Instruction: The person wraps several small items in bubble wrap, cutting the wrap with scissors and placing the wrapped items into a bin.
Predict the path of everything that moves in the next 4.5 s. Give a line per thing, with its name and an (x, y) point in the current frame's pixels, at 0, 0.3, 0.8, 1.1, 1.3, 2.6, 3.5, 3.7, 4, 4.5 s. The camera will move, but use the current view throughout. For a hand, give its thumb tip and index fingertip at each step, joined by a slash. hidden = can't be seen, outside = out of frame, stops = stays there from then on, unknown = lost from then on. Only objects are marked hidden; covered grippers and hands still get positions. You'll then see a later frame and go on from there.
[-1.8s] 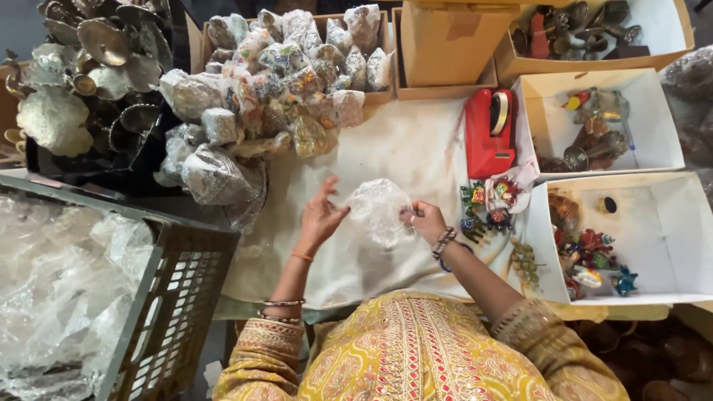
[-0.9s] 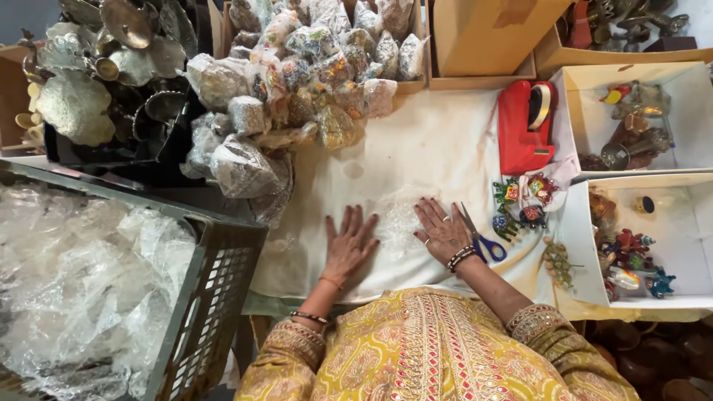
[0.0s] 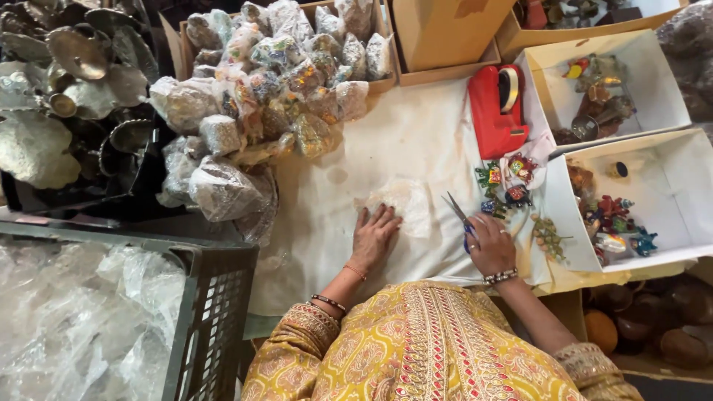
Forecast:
clear bubble wrap sheet: (401, 208) (402, 181) (398, 178) (394, 184) (393, 183) (390, 179) (380, 177) (376, 179) (375, 184) (366, 193)
blue-handled scissors: (466, 223) (467, 225) (467, 224) (468, 229) (473, 227) (403, 237) (390, 237) (391, 238) (389, 240) (393, 250)
left hand: (398, 230)/(401, 219) (395, 197)/(396, 189) (401, 221)/(394, 184) (366, 223)/(355, 200) (363, 221)/(355, 204) (338, 206)/(338, 201) (358, 213)/(358, 216) (349, 215)/(349, 219) (360, 221)/(360, 224) (345, 224)/(345, 221)
right hand: (468, 236)/(472, 219) (474, 247)/(480, 229) (472, 244)/(481, 226) (472, 251)/(482, 232) (475, 249)/(481, 234) (409, 249)/(402, 252) (396, 241)/(389, 255) (397, 241)/(390, 255) (393, 243)/(387, 256) (398, 260)/(393, 265)

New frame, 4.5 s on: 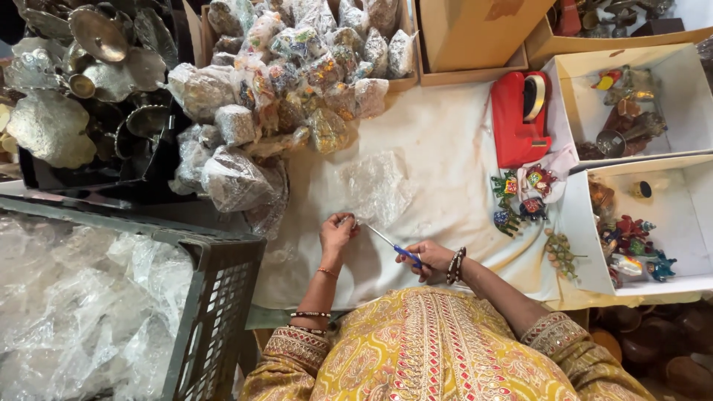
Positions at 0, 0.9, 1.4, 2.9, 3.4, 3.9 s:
clear bubble wrap sheet: (375, 189) (375, 192) (373, 192) (348, 205) (343, 229) (336, 231)
blue-handled scissors: (398, 248) (394, 251) (391, 249) (390, 244) (392, 245) (418, 249)
left hand: (352, 218)/(352, 216) (356, 232)/(350, 223) (352, 234)/(350, 226) (358, 229)/(360, 233) (333, 229)/(346, 228) (323, 229)/(323, 223)
right hand: (403, 258)/(397, 263) (400, 257)/(395, 266) (397, 258)/(391, 262) (396, 247)/(390, 259) (400, 253)/(395, 255) (429, 266)/(427, 254)

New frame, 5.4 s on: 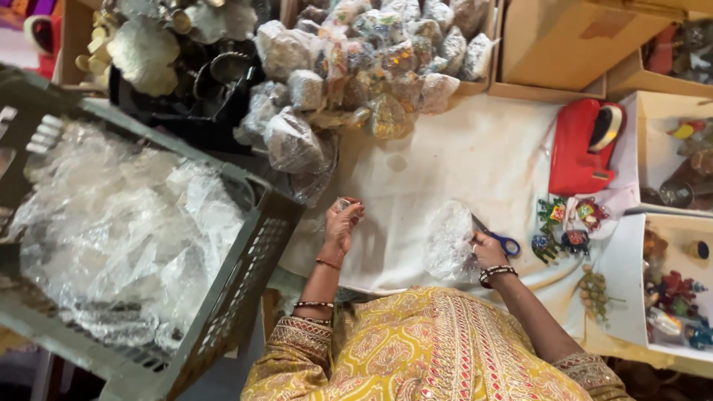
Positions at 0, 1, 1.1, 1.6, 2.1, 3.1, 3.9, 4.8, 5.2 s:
clear bubble wrap sheet: (451, 242) (448, 216) (447, 216) (447, 217) (449, 216) (418, 170) (403, 194) stops
gray-green plastic crate of bubble wrap: (134, 239) (134, 239) (134, 239) (134, 239) (134, 239) (134, 239) (134, 239) (127, 208) (125, 203)
small clear plastic scrap: (342, 204) (313, 274) (309, 281) (300, 265) hidden hidden hidden hidden hidden
left hand: (358, 204)/(355, 202) (319, 270)/(320, 267) (315, 278)/(317, 275) (308, 262)/(313, 263) (276, 267)/(293, 278) (329, 216)/(304, 213) (329, 243)/(337, 252) (270, 200)/(259, 196) (260, 202)/(233, 197)
right hand: (466, 244)/(459, 234) (465, 216)/(458, 208) (464, 215)/(457, 208) (463, 217)/(456, 209) (467, 215)/(461, 209) (399, 199)/(390, 188) (283, 245)/(257, 226) (131, 185)/(121, 173) (147, 177)/(135, 166)

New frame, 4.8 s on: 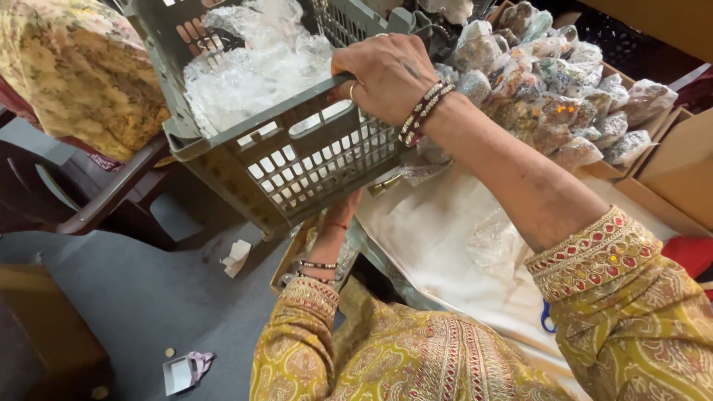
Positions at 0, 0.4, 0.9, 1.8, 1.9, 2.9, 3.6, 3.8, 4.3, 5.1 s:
clear bubble wrap sheet: (496, 243) (496, 243) (496, 243) (496, 243) (496, 243) (509, 280) (538, 303) (532, 301) (552, 298) (490, 274)
gray-green plastic crate of bubble wrap: (278, 106) (283, 101) (285, 109) (292, 131) (294, 130) (349, 134) stops
left hand: (356, 177)/(351, 168) (353, 172)/(336, 154) (349, 179)/(338, 170) (374, 259)/(374, 253) (379, 258)/(380, 253) (482, 258)/(483, 259) (522, 279)/(531, 277) (515, 269)/(520, 271) (522, 272)/(529, 275) (468, 286)/(457, 288)
right hand: (341, 88)/(342, 75) (351, 90)/(349, 78) (356, 108)/(351, 99) (368, 189)/(372, 177) (371, 192)/(377, 180) (512, 319)/(514, 316) (549, 325)/(552, 320) (556, 333)/(558, 325) (517, 322)/(548, 303) outside

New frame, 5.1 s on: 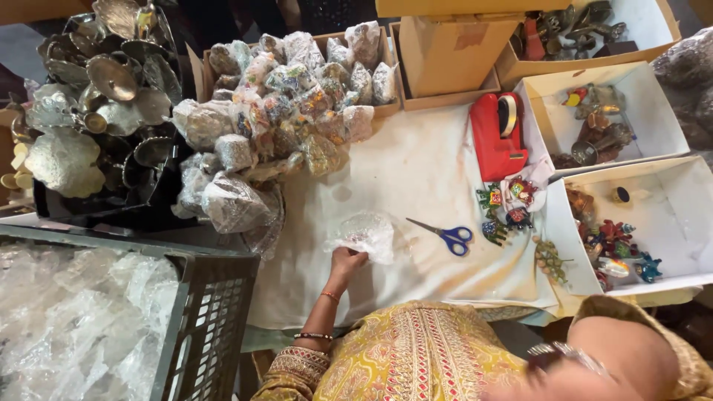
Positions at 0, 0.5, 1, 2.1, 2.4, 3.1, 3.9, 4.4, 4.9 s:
clear bubble wrap sheet: (363, 236) (360, 234) (357, 236) (389, 225) (388, 222) (383, 226) (386, 216) (373, 231) (379, 233)
left hand: (366, 255)/(361, 263) (364, 251)/(365, 246) (365, 253)/(365, 244) (356, 246)/(354, 232) (358, 243)/(357, 232) (372, 238)/(375, 231) (368, 237)/(371, 231) (370, 237)/(377, 231) (377, 234)/(373, 217)

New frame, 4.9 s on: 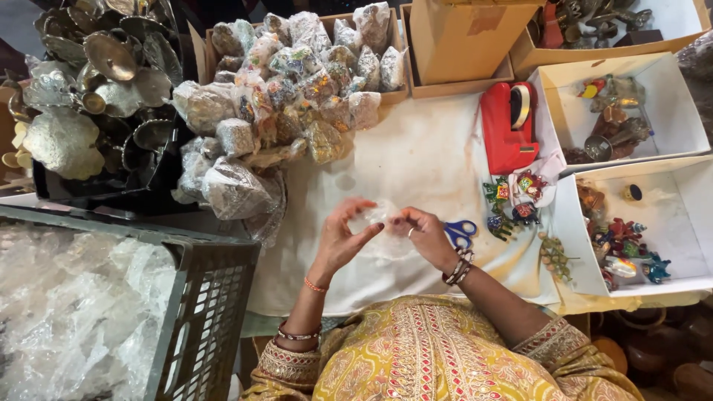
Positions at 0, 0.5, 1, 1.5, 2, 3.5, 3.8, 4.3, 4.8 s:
clear bubble wrap sheet: (382, 227) (395, 221) (387, 215) (380, 214) (377, 214) (388, 211) (387, 213) (381, 205) (392, 203)
left hand: (380, 228)/(377, 210) (371, 231)/(374, 223) (371, 233)/(367, 211) (362, 244)/(346, 213) (367, 246)/(341, 217) (387, 242)/(376, 215) (383, 239)/(375, 216) (398, 229)/(396, 221) (406, 217)/(404, 214)
right hand: (395, 223)/(391, 221) (421, 204)/(415, 205) (422, 202)/(429, 185) (390, 255)/(383, 228) (379, 251)/(374, 226) (433, 232)/(432, 217) (418, 221)/(420, 216) (421, 216)/(416, 212) (412, 219)/(407, 216)

